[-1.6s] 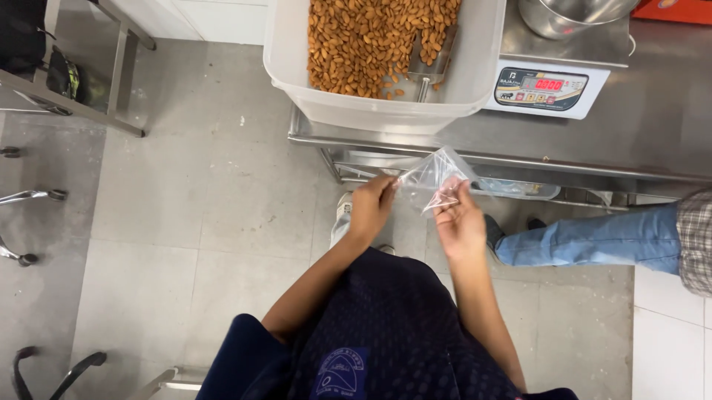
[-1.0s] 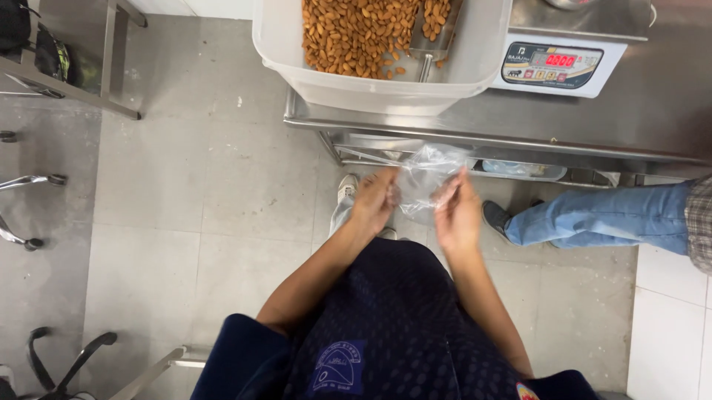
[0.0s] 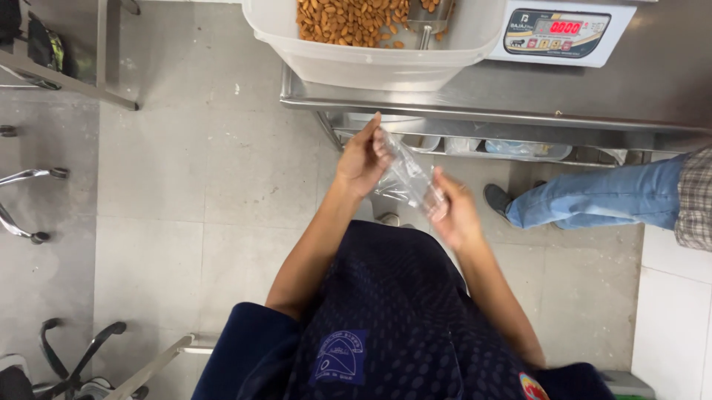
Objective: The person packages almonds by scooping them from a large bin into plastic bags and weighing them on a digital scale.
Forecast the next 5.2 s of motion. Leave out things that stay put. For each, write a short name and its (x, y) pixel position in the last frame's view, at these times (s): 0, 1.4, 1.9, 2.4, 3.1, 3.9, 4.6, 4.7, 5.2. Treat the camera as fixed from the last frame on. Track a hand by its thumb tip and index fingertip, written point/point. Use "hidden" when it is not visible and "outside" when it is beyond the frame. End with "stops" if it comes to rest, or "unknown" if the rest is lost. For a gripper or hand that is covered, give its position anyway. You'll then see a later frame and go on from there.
clear plastic bag: (405, 172) (470, 183) (574, 117) outside outside outside outside outside outside
left hand: (373, 122)/(377, 134) (463, 197)/(475, 189) (547, 129)/(590, 108) outside outside outside outside outside outside
right hand: (451, 164)/(456, 181) (422, 183)/(435, 156) (506, 113)/(539, 80) outside outside outside outside outside outside

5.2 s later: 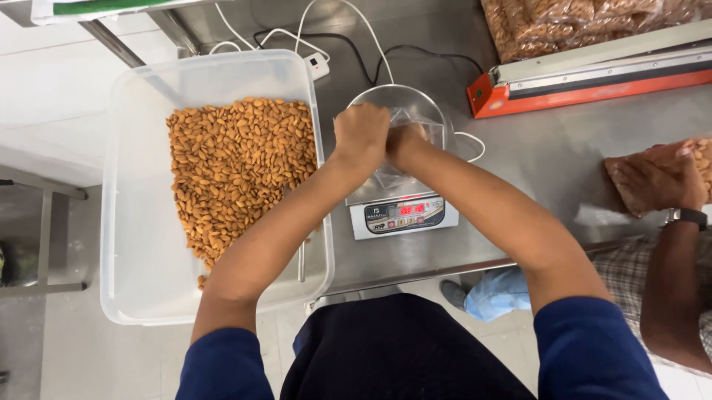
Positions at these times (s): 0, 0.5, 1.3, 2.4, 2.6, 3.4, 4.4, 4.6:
clear plastic bag: (406, 139) (400, 141) (386, 145) stops
metal scoop: (301, 253) (301, 253) (301, 253) (301, 253) (288, 192) (249, 165) (254, 201) (239, 182)
left hand: (368, 137)/(372, 131) (365, 148)/(366, 140) (335, 174)/(301, 161) (211, 155)/(207, 147) (208, 152)/(203, 148) (208, 166)/(208, 154) stops
right hand: (397, 162)/(390, 151) (386, 169)/(388, 165) (477, 195)/(487, 176) (269, 229)/(304, 236) (293, 207)/(330, 220) (289, 174)/(323, 172) (294, 213)/(319, 209) (278, 194)/(305, 200)

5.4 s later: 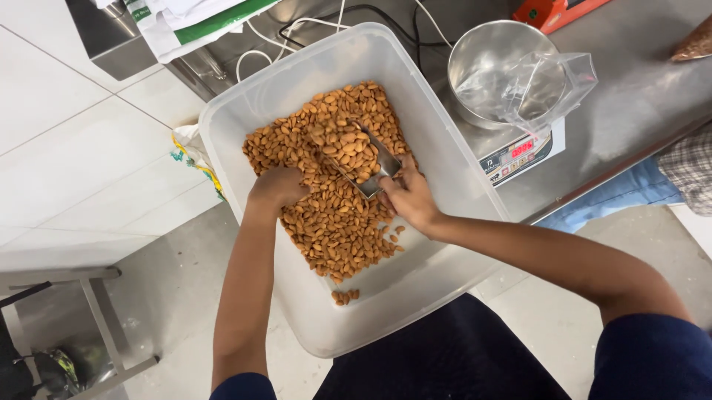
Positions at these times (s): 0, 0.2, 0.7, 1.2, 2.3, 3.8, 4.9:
clear plastic bag: (532, 89) (532, 89) (532, 89) (532, 89) (532, 89) (532, 89) (502, 72)
metal scoop: (358, 156) (373, 152) (444, 164) (567, 144) (605, 113) (692, 49) outside
left hand: (308, 191)/(295, 187) (309, 193)/(296, 186) (296, 194)/(288, 189) (295, 199)/(285, 190) (296, 193)/(286, 182) (400, 154)/(381, 174) (486, 54)/(495, 47)
right hand: (381, 178)/(388, 167) (393, 178)/(401, 163) (463, 215)/(469, 169) (580, 212)/(589, 164) (644, 164)/(633, 144) (637, 132)/(702, 92) (592, 32)/outside

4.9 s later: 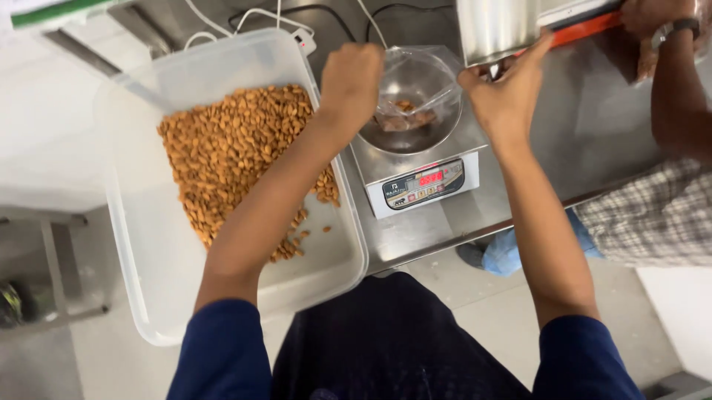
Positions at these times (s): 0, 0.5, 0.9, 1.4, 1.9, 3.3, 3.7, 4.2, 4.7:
clear plastic bag: (414, 94) (417, 98) (391, 113) (414, 107) stops
metal scoop: (497, 27) (474, 10) (461, 7) (263, 155) (302, 191) (245, 137) (245, 155) (256, 177) (283, 187)
translucent plastic bin of almonds: (234, 183) (234, 183) (234, 183) (234, 183) (237, 183) (201, 200) (199, 219) (199, 178) (199, 178)
left hand: (366, 75)/(374, 70) (380, 87)/(386, 80) (359, 112)/(356, 82) (145, 243)/(129, 231) (158, 260)/(120, 245) (149, 259)/(101, 247) (139, 254)/(84, 240) (200, 222)/(201, 226) (226, 233)/(233, 231)
right hand: (469, 74)/(521, 31) (460, 69)/(510, 32) (441, 80)/(497, 40) (294, 164)/(307, 167) (313, 194)/(321, 204) (263, 159)/(265, 151) (265, 167)/(264, 157) (284, 198)/(282, 180) (316, 217)/(316, 196)

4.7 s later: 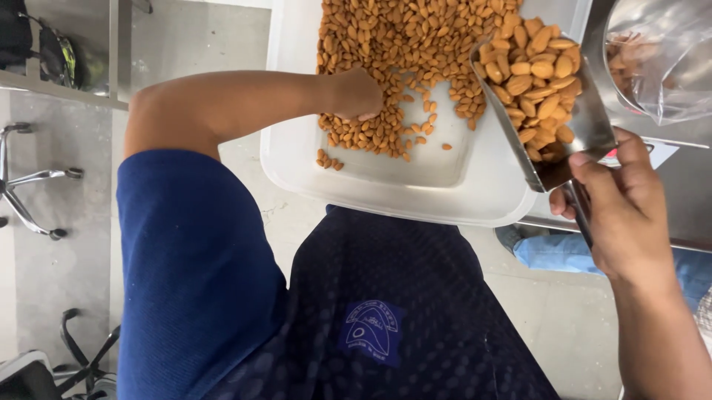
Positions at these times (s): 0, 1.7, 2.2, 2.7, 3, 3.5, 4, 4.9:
metal scoop: (543, 102) hidden (487, 139) (519, 142) (575, 149) outside outside outside
right hand: (579, 161)/(583, 133) (442, 195)/(440, 179) (517, 182)/(521, 155) (549, 196)/(559, 163) (604, 210)/(608, 185) outside outside outside

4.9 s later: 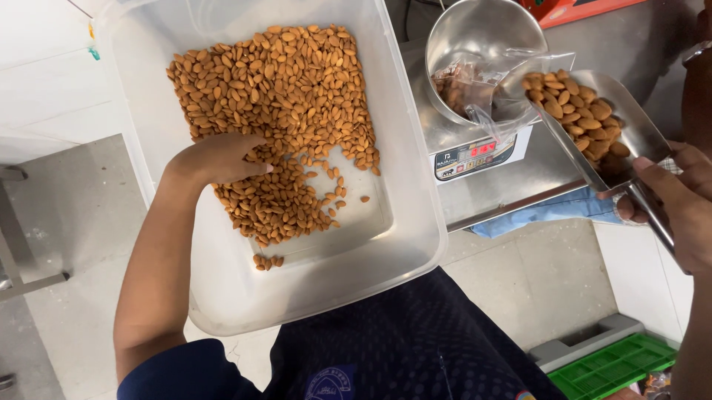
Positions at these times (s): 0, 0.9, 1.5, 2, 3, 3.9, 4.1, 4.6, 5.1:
clear plastic bag: (484, 92) (484, 92) (489, 94) (476, 59) (484, 74) stops
metal scoop: (584, 128) (611, 116) (652, 23) outside (644, 54) (339, 148) (334, 142) (294, 124) (275, 121)
left hand: (268, 171)/(261, 147) (263, 165)/(257, 143) (485, 108)/(434, 116) (464, 32)/(456, 15) (241, 90)/(220, 101) (211, 245)/(152, 221) (211, 243)/(156, 218) (215, 245)/(161, 218) (215, 250)/(162, 224)
right hand: (639, 158)/(623, 162) (642, 141)/(666, 106) (553, 80)/(653, 75) (562, 37)/(650, 10) (639, 131)/(646, 113) (345, 156)/(367, 156) (339, 149)/(354, 157) (308, 135)/(311, 142) (301, 144)/(305, 135)

